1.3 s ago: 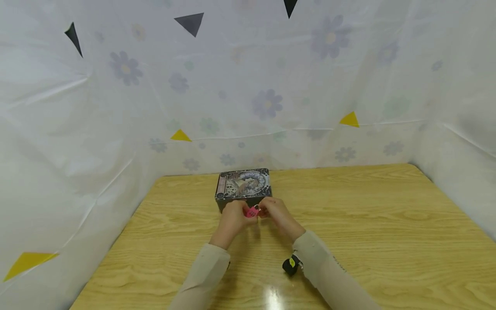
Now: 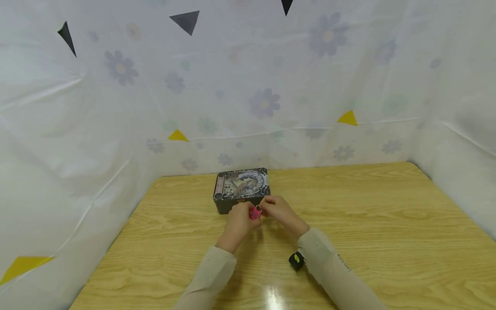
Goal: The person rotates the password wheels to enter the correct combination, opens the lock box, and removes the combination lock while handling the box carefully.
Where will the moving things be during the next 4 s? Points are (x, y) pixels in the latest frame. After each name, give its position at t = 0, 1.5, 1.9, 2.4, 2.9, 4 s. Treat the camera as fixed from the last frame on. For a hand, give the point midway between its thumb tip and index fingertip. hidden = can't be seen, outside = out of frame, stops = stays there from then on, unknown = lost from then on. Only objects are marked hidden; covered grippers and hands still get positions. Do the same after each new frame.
pink combination padlock: (255, 213) (274, 209) (277, 208) (282, 209) (286, 210) hidden
left hand: (258, 218) (277, 215) (279, 212) (282, 211) (284, 210) unknown
right hand: (263, 207) (281, 205) (285, 207) (290, 206) (293, 207) unknown

